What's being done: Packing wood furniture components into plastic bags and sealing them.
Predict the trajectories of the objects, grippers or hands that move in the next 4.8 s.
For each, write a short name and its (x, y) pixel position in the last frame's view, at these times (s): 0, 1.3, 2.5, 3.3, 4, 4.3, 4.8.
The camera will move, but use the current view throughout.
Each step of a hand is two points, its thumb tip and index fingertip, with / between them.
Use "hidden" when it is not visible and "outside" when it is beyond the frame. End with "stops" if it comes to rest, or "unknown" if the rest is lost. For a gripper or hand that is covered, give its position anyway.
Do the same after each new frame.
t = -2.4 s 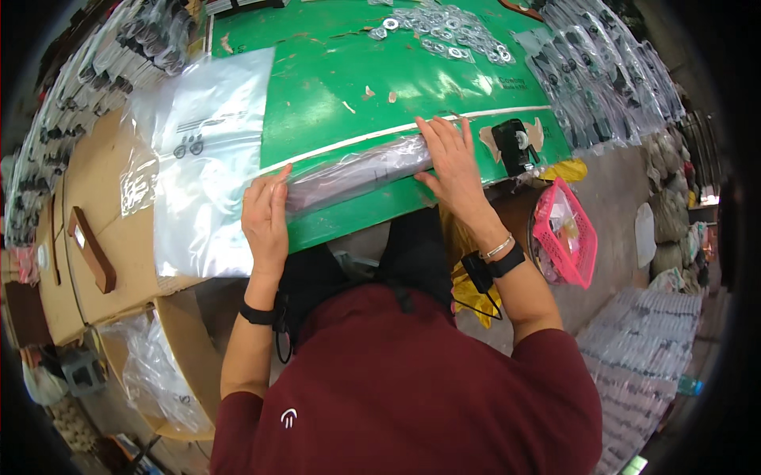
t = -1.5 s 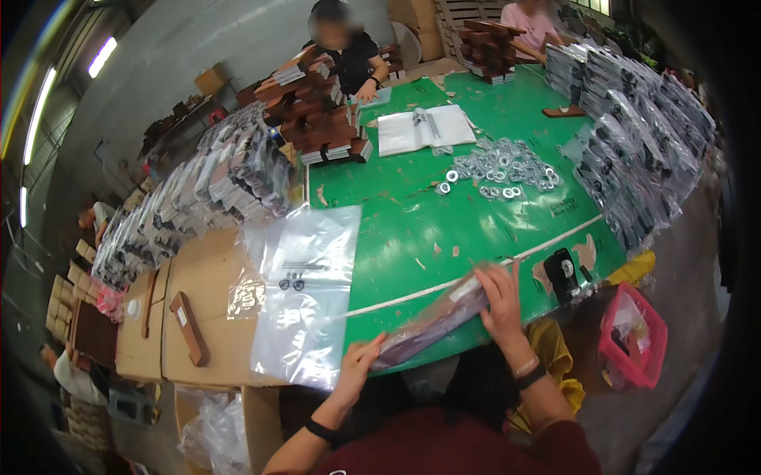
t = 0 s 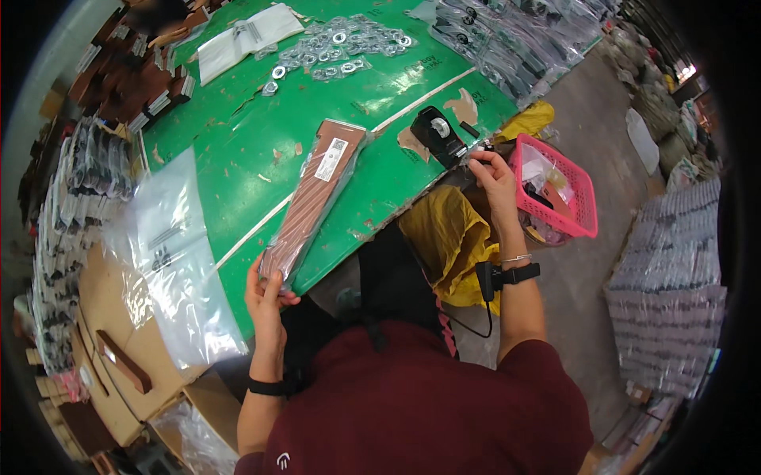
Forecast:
left hand: (277, 270)/(265, 253) (300, 261)/(268, 236) (290, 265)/(276, 238) (326, 223)/(295, 177) (320, 220)/(307, 179) stops
right hand: (472, 162)/(472, 155) (292, 243)/(303, 242) (314, 262)/(324, 250) (447, 148)/(466, 127) (477, 156)/(479, 148) (474, 161)/(475, 157) (464, 162)/(466, 164)

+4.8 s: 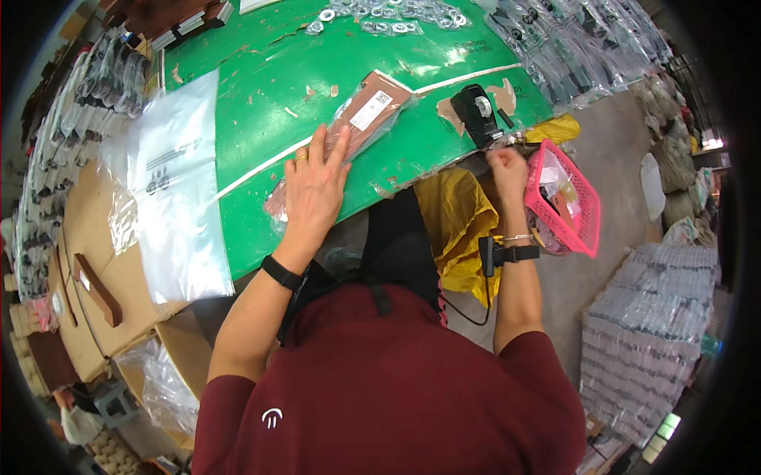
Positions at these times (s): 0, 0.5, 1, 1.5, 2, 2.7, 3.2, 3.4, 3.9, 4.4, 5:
plastic-wrapped wooden parts package: (345, 140) (346, 136) (344, 140) (343, 135) (324, 146) (299, 139) (383, 75) outside (591, 7) hidden hidden
left hand: (343, 167)/(343, 126) (347, 169)/(336, 117) (349, 168)/(354, 127) (338, 155)/(340, 122) (302, 152)/(313, 140) (292, 196)/(263, 143) (377, 152)/(352, 97) (433, 188)/(453, 79) unknown
right hand: (490, 152)/(491, 154) (369, 132)/(369, 135) (367, 136)/(375, 140) (369, 148)/(378, 138) (328, 137)/(343, 127) (355, 151)/(353, 133) (374, 175)/(408, 111) (532, 81)/(562, 49) (587, 12)/(593, 1) (438, 48)/(429, 34) (247, 219)/(234, 216)

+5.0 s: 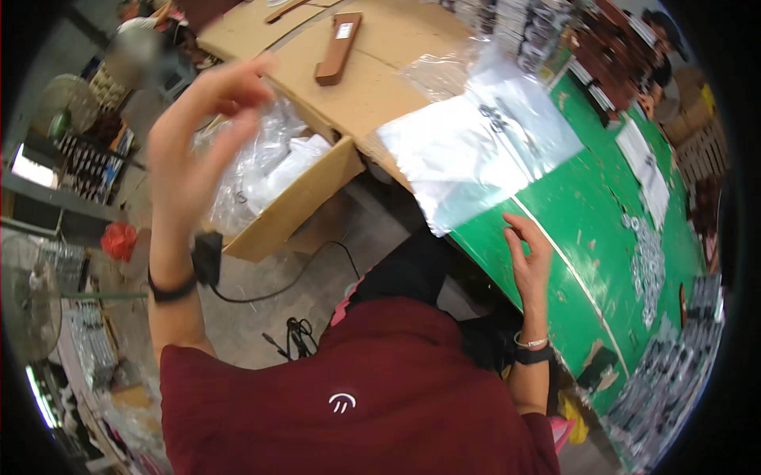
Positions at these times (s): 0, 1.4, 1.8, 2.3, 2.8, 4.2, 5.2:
brown wooden leg with white label: (338, 49) (338, 49) (338, 49) (338, 49) (338, 49) (418, 39) (562, 232)
small thin plastic bag: hidden (432, 197) (533, 221) (541, 240) (530, 235) (552, 239) (529, 242)
left hand: (242, 128)/(248, 83) (435, 174)/(441, 168) (525, 158)/(537, 136) (549, 221)/(546, 216) (520, 203)/(546, 172) (365, 83)/(371, 32) (506, 310)/(534, 302)
right hand: (506, 230)/(504, 216) (455, 224)/(459, 194) (553, 240)/(549, 239) (566, 252)/(561, 241) (572, 268)/(574, 270) (534, 232)/(562, 197) (558, 281)/(587, 248)

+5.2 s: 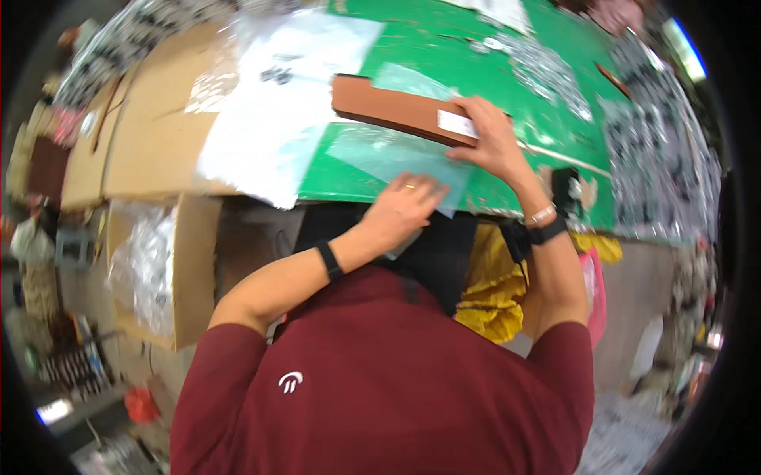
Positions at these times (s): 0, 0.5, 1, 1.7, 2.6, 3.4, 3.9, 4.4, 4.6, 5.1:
brown wooden leg with white label: (410, 114) (428, 94) (411, 121) (481, 71) (431, 109) (447, 118) stops
brown wooden leg: hidden (411, 142) (411, 142) (411, 142) (429, 118) (445, 131) stops
small thin plastic bag: (402, 145) (411, 136) (413, 131) (428, 118) (443, 138) stops
large clear printed plastic bag: (288, 104) (288, 104) (288, 104) (288, 104) (288, 104) (294, 101) (293, 97) (283, 24) (309, 45) (345, 71)
left hand: (429, 219)/(447, 192) (438, 184)/(434, 179) (337, 76)/(334, 70) (420, 102)/(414, 94) (248, 163)/(252, 153) (242, 191)/(246, 185) (253, 164)/(253, 148) (269, 144)/(252, 114) (278, 123)/(271, 99) (325, 128)/(333, 135)
right hand: (459, 157)/(462, 108) (464, 155)/(474, 104) (456, 169)/(459, 116) (487, 138)/(511, 104) (460, 157)/(473, 114) (299, 162)/(301, 136) (292, 80)/(293, 90) (278, 71)/(273, 70) (312, 115)/(315, 110) (339, 164)/(333, 146)

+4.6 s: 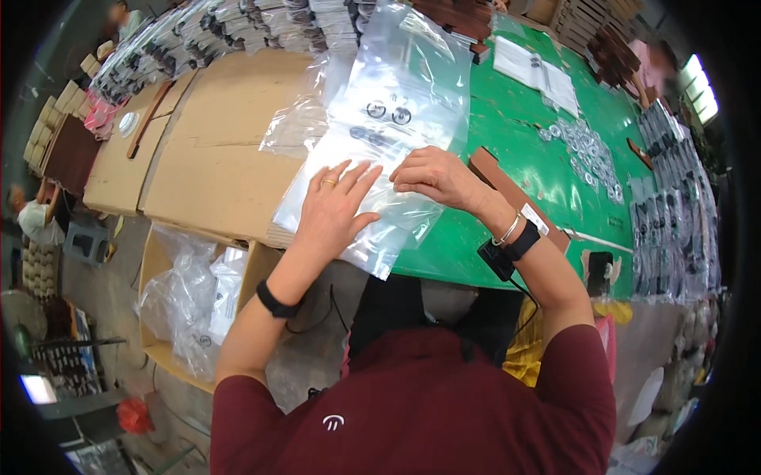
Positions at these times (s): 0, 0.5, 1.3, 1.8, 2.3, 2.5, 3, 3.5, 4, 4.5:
brown wooden leg with white label: (518, 199) (518, 199) (509, 203) (495, 216) (492, 326) (496, 304) (479, 235) (502, 194) (500, 224) (487, 234)
brown wooden leg: (513, 216) (513, 216) (501, 209) (502, 202) (497, 314) hidden hidden hidden hidden hidden
small thin plastic bag: (511, 225) (511, 225) (498, 219) (496, 191) (485, 328) (472, 307) hidden hidden hidden hidden
large clear printed plastic bag: (398, 113) (432, 147) (405, 189) (406, 209) (426, 200) (448, 208) (473, 202) (504, 186) (503, 226) (490, 235)
left hand: (374, 196)/(373, 172) (410, 204)/(411, 208) (382, 195)/(394, 166) (412, 224)/(425, 194) (455, 229)/(456, 211) (482, 253)/(488, 234) (502, 285)/(513, 265) (501, 289)/(517, 274) (461, 218)/(454, 199) (495, 259)/(477, 211)
right hand: (401, 190)/(402, 184) (423, 242)/(423, 226) (523, 225)/(538, 211) (505, 249)/(523, 214) (509, 357)/(504, 326) (497, 324)/(488, 305) (483, 275)/(471, 258) (494, 246)/(492, 225) (493, 260)/(488, 243) (478, 274)/(484, 247)

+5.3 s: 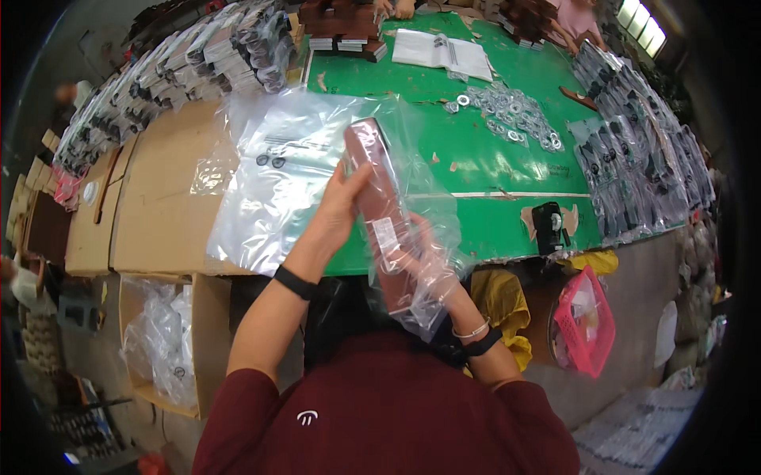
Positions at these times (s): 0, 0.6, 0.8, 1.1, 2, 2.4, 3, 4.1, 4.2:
brown wooden leg with white label: (383, 216) (340, 198) (324, 203) (336, 212) (379, 169) (379, 181) (363, 182) stops
large clear printed plastic bag: (398, 214) (391, 195) (380, 194) (384, 207) (409, 172) (410, 198) (391, 212) (417, 203) (414, 204)
left hand: (373, 174)/(367, 164) (323, 158)/(325, 153) (310, 166)/(314, 161) (323, 175)/(323, 164) (313, 193)/(309, 174) (290, 214)/(309, 197) (418, 232)/(443, 201) (461, 193)/(496, 176) (475, 192)/(502, 184)
right hand: (390, 254)/(407, 216) (490, 295)/(478, 266) (526, 290)/(524, 271) (451, 231)/(471, 182) (449, 189)/(447, 178) (444, 234)/(438, 215) (440, 212)/(440, 184) (516, 165)/(515, 166) (517, 177)/(514, 176)

